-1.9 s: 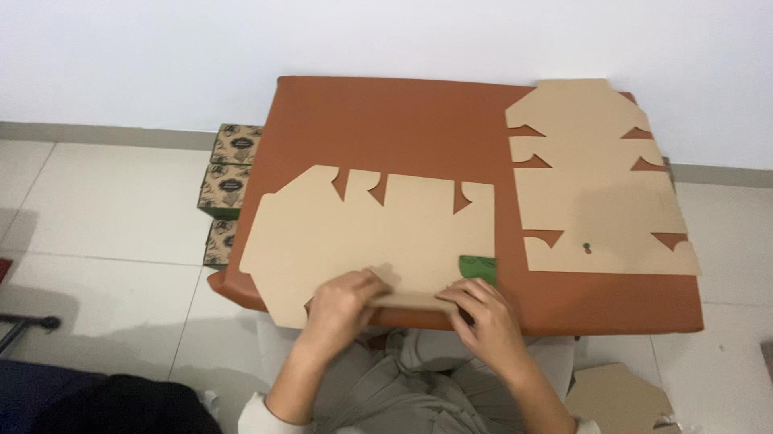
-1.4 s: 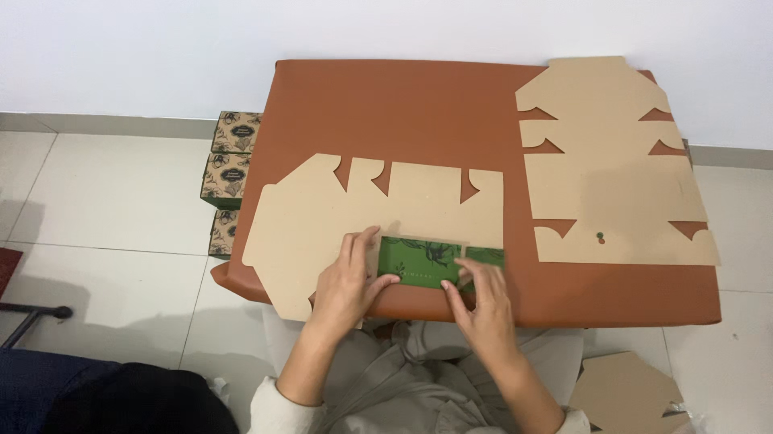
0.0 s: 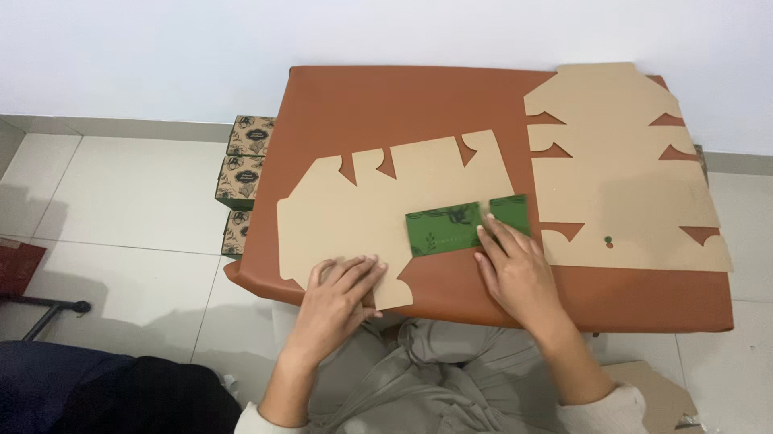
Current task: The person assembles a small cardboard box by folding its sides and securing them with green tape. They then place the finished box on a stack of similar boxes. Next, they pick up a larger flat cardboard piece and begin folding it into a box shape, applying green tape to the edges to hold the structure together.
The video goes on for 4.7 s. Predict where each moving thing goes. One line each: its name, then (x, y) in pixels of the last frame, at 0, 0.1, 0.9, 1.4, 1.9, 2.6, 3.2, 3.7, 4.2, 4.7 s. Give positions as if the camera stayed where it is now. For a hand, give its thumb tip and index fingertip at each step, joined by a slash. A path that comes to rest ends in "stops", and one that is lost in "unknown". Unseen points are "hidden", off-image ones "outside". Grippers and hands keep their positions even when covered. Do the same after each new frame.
brown and green cardboard box blank: (399, 215) (402, 214) (398, 210) (397, 208) (398, 208) (392, 212) (391, 211) (391, 209) (387, 204) (376, 205)
left hand: (380, 311)/(384, 265) (388, 312)/(387, 266) (369, 263)/(368, 248) (368, 268)/(356, 232) (361, 315)/(346, 248) (317, 296)/(321, 288) (317, 280)/(294, 268) (313, 278)/(298, 264) (314, 307)/(300, 282) (338, 306)/(342, 294)
right hand: (479, 255)/(480, 227) (451, 273)/(451, 239) (397, 255)/(403, 250) (387, 256)/(391, 248) (416, 247)/(412, 245) (372, 289)/(360, 280) (336, 287)/(329, 280) (341, 299)/(345, 280) (334, 306)/(329, 279) (400, 251)/(355, 229)

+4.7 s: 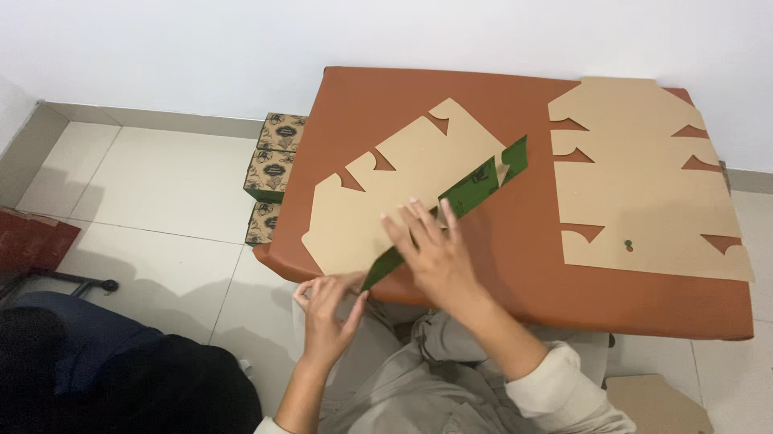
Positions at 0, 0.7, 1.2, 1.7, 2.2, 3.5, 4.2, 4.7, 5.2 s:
brown and green cardboard box blank: (405, 197) (425, 200) (435, 207) (441, 220) (446, 199) (443, 192) (444, 191) (423, 227) (418, 200)
left hand: (363, 291)/(367, 280) (422, 301)/(456, 290) (447, 298)/(475, 288) (484, 318)/(487, 312) (388, 281)/(399, 238) (410, 257)/(418, 249) (403, 258)/(397, 213) (387, 310)/(332, 270) (339, 167)/(309, 125)
right hand: (425, 242)/(385, 217) (490, 239)/(452, 213) (494, 249)/(495, 218) (479, 316)/(450, 263) (482, 256)/(468, 247) (444, 240)/(447, 214) (474, 241)/(504, 181) (413, 330)/(393, 311) (492, 316)/(495, 254)

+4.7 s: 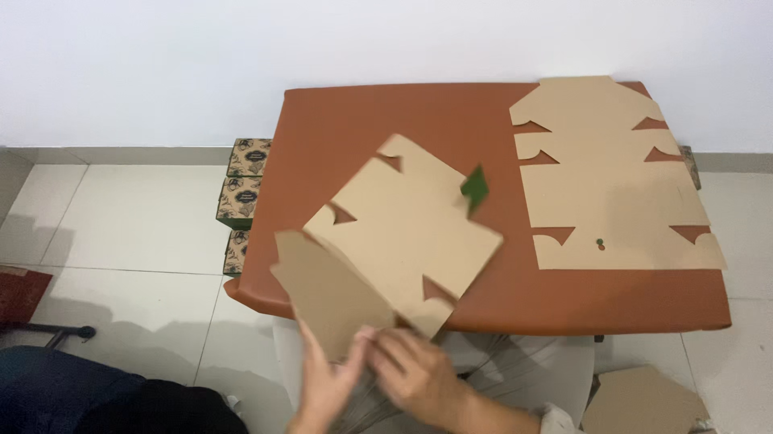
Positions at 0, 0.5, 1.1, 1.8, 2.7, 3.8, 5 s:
brown and green cardboard box blank: (389, 247) (387, 217) (373, 222) (364, 209) (360, 205) (384, 270) (383, 241)
left hand: (361, 336)/(301, 300) (302, 192)/(267, 152) (362, 323)/(384, 318) (326, 306)/(323, 305) (378, 313)/(375, 281) (306, 340)/(314, 330) (348, 293)/(355, 278)
right hand: (385, 358)/(363, 340) (466, 333)/(463, 269) (414, 360)/(414, 314) (410, 280)/(417, 279) (380, 272)/(391, 232) (457, 371)/(429, 348) (434, 249)/(461, 208)

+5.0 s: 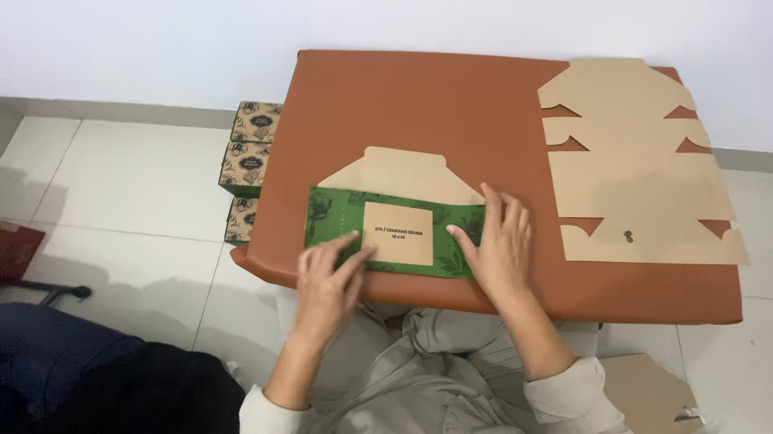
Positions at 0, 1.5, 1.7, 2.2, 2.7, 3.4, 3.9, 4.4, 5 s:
brown and green cardboard box blank: (401, 217) (403, 220) (415, 189) (417, 198) (418, 206) (438, 215) (437, 211) (437, 208) (437, 201)
left hand: (362, 268)/(370, 254) (362, 270)/(353, 230) (357, 245)/(334, 212) (371, 289)/(400, 253) (394, 282)/(414, 259) (446, 285)/(448, 275) (427, 295)/(448, 276) (417, 273)/(445, 263) (440, 250)/(434, 189)
right hand: (453, 229)/(485, 188) (422, 246)/(419, 190) (436, 211)/(431, 186) (465, 276)/(467, 253) (452, 304)/(424, 250) (509, 319)/(509, 299) (523, 277)/(527, 254) (510, 286)/(493, 262) (485, 260)/(473, 251)

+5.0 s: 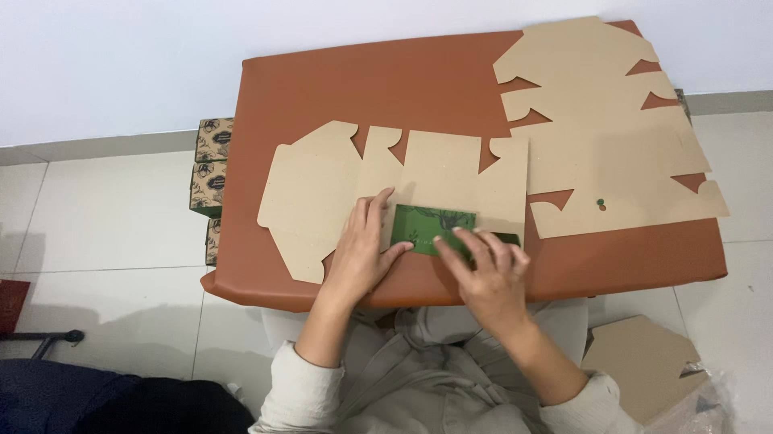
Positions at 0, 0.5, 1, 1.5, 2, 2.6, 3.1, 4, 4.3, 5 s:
brown and green cardboard box blank: (399, 199) (398, 201) (398, 210) (395, 208) (398, 213) (395, 209) (397, 209) (347, 173) (351, 172) (362, 162)
left hand: (409, 248)/(392, 187) (395, 262)/(377, 212) (357, 282)/(371, 273) (366, 267)/(355, 224) (307, 320)/(315, 289) (302, 277)/(269, 243) (295, 280)/(286, 249) (405, 298)/(392, 261) (366, 306)/(358, 277) (353, 275)/(354, 268)
right hand: (457, 252)/(442, 244) (470, 273)/(457, 266) (402, 293)/(393, 269) (393, 279)/(379, 270) (385, 291)/(379, 276) (346, 270)/(332, 258) (367, 297)/(341, 272) (415, 296)/(402, 274) (413, 294)/(410, 274) (413, 268)/(411, 261)

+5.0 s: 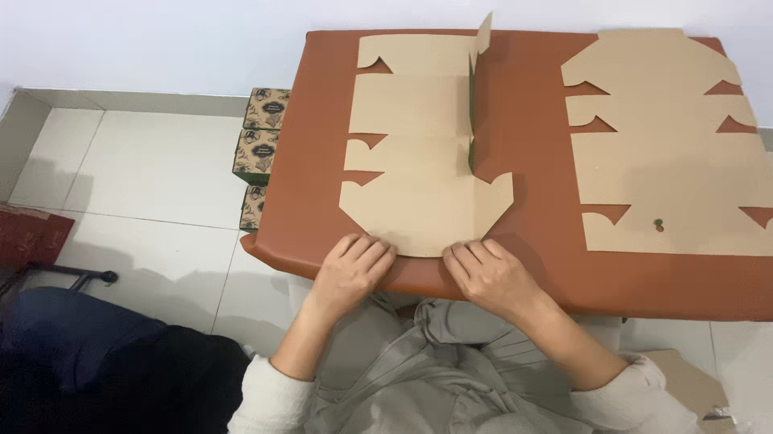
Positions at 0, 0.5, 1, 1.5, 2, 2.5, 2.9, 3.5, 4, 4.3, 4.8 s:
brown and green cardboard box blank: (417, 147) (407, 148) (407, 145) (409, 146) (407, 164) (414, 206) (411, 206) (410, 203) stops
left hand: (392, 258)/(393, 251) (402, 249)/(393, 250) (402, 250)/(394, 233) (389, 248)/(392, 233) (414, 266)/(415, 252) (442, 311)/(445, 262) (471, 303)/(469, 228) (460, 243)/(456, 241) (458, 232)/(452, 218) stops
right hand: (452, 260)/(450, 254) (453, 247)/(450, 242) (422, 265)/(419, 258) (471, 270)/(461, 258) (427, 291)/(441, 248) (514, 280)/(503, 256) (511, 272)/(494, 255) (524, 254)/(531, 241) (520, 241)/(532, 235) (479, 241)/(519, 229) (515, 238)/(525, 221)

